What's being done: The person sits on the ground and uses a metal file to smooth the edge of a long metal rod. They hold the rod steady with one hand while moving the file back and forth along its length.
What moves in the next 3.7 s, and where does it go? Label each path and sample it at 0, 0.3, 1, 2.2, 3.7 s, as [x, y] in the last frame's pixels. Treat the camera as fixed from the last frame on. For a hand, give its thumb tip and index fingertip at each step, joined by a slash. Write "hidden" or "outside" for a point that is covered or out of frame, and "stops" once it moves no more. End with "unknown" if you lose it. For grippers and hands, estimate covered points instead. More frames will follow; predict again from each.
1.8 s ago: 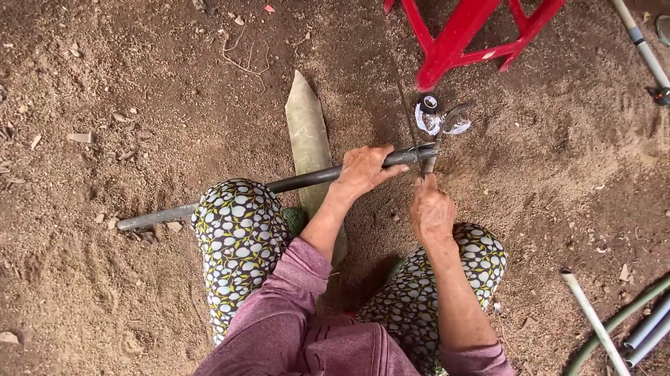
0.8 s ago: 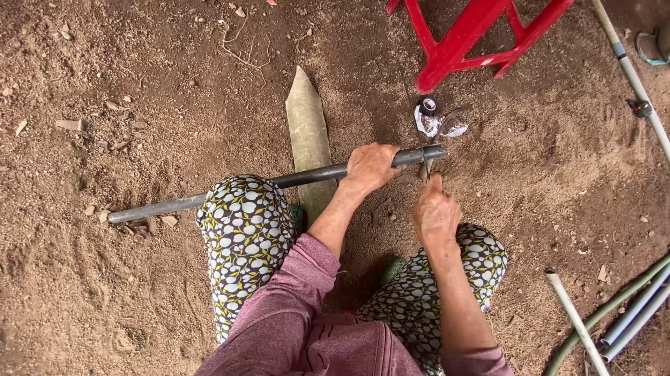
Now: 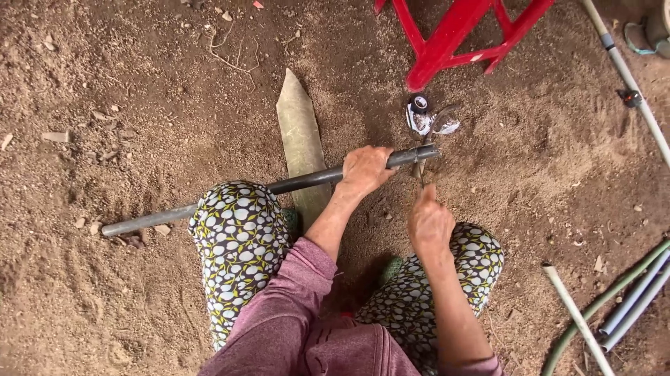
thin metal saw blade: [416, 148] [418, 131] [420, 132] [418, 154] [418, 155]

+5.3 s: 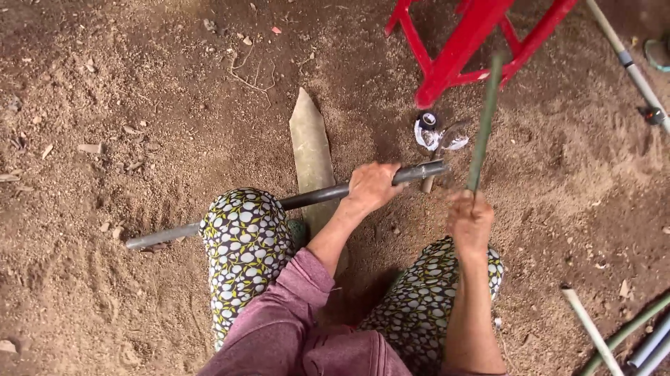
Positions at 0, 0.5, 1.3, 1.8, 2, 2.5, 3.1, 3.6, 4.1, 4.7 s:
long dark gray pipe: [290, 203] [299, 200] [258, 183] [258, 188] [258, 194] [258, 194] [254, 194] [253, 192] [246, 192] [252, 187]
thin metal saw blade: [486, 125] [489, 149] [477, 146] [406, 125] [397, 146] [389, 148] [386, 141] stops
left hand: [398, 181]/[396, 175] [394, 170]/[382, 161] [370, 154]/[358, 145] [373, 171]/[368, 158] [373, 168]/[366, 160] [374, 171]/[367, 159] [373, 171]/[366, 164] [369, 170]/[361, 167] stops
right hand: [472, 192]/[459, 186] [480, 182]/[469, 187] [469, 174]/[458, 178] [418, 183]/[412, 190] [411, 183]/[404, 189] [403, 180]/[396, 184] [399, 178]/[397, 176] [396, 178]/[391, 176] [396, 182]/[386, 184] [395, 179]/[388, 182]

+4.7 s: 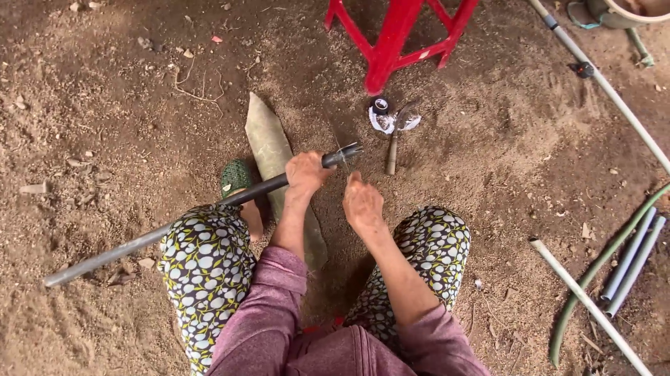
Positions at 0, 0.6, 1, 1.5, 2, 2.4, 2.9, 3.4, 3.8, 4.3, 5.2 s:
long dark gray pipe: [211, 207] [215, 207] [210, 207] [205, 206] [210, 194] [220, 180] [221, 203] [217, 211] [224, 211] stops
thin metal saw blade: [337, 142] [337, 131] [335, 136] [339, 136] [405, 107] [418, 109] [379, 108] [356, 112] [352, 111] [331, 122] [368, 111]
left hand: [329, 169]/[320, 166] [327, 168]/[320, 161] [330, 172]/[322, 161] [328, 164]/[316, 159] [324, 144]/[310, 141] [331, 124]/[320, 124] [320, 145]/[309, 148] [330, 166]/[319, 162] [334, 162]/[323, 162] [332, 166]/[325, 162] [325, 162]/[320, 159]
right hand: [355, 178]/[349, 182] [356, 173]/[351, 177] [354, 171]/[350, 173] [357, 180]/[347, 181] [400, 164]/[386, 173] [409, 154]/[394, 163] [377, 163]/[367, 167] [365, 172]/[356, 174] [374, 168]/[367, 173] [360, 172]/[355, 175] [379, 166]/[372, 174]

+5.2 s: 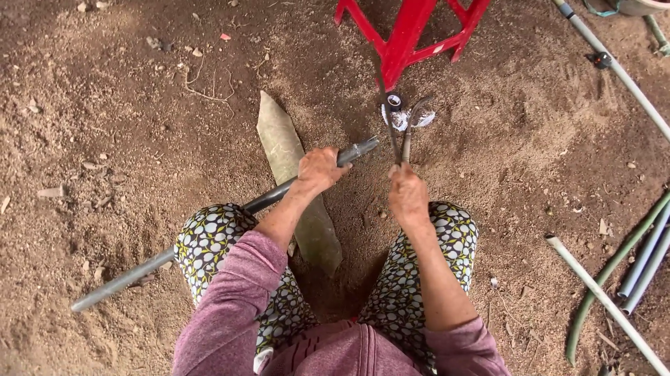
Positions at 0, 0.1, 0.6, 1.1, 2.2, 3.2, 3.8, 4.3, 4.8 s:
thin metal saw blade: [387, 115] [392, 109] [378, 117] [352, 122] [349, 132] [358, 110] [357, 118] [350, 127] [358, 126]
left hand: [342, 166]/[336, 162] [343, 166]/[337, 163] [348, 163]/[341, 160] [351, 164]/[342, 159] [342, 150]/[334, 147] [348, 154]/[341, 147] [347, 156]/[342, 152] [341, 151]/[334, 149] [347, 154]/[341, 152]
right hand: [398, 171]/[391, 179] [401, 172]/[392, 178] [399, 174]/[391, 174] [384, 176]/[380, 179] [375, 169]/[371, 168] [390, 168]/[382, 173] [376, 164]/[373, 168] [374, 163]/[371, 178] [382, 166]/[373, 180]

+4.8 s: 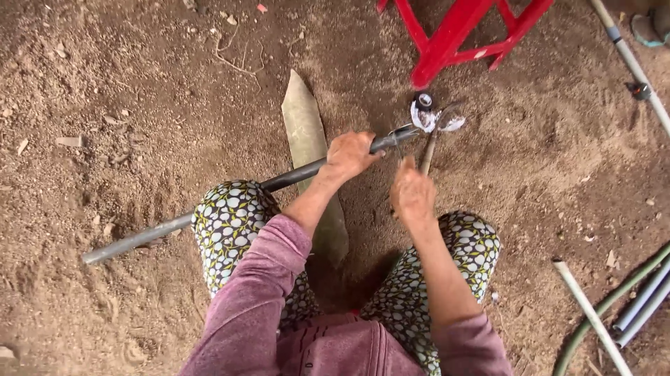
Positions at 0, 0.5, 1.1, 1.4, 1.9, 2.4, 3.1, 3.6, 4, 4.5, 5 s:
thin metal saw blade: [392, 125] [389, 120] [389, 119] [392, 126] [403, 114] [390, 126] [390, 129] [383, 146] [387, 147] [388, 124] [385, 130]
right hand: [410, 169]/[398, 182] [407, 160]/[397, 170] [408, 152]/[397, 162] [410, 162]/[398, 173] [418, 180]/[407, 184] [408, 179]/[404, 185] [409, 169]/[403, 173] [406, 180]/[397, 186] [410, 187]/[400, 192] [408, 162]/[398, 168] [409, 173]/[398, 179]

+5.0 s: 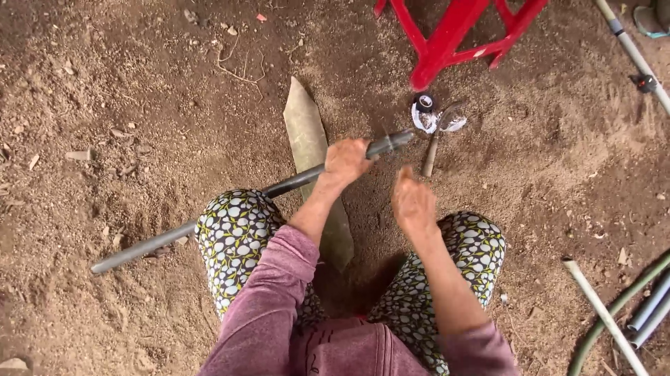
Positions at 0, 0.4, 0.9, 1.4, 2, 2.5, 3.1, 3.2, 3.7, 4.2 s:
long dark gray pipe: [261, 194] [260, 194] [261, 197] [259, 194] [264, 201] [266, 207] [261, 206] [266, 210] stops
thin metal saw blade: [385, 134] [388, 142] [391, 136] [384, 127] [389, 138] [384, 132] [382, 139] [386, 136] [385, 148] [385, 135]
left hand: [371, 156]/[364, 155] [368, 150]/[361, 152] [368, 162]/[366, 158] [368, 156]/[364, 153] [362, 164]/[362, 161] [369, 170]/[363, 165] stops

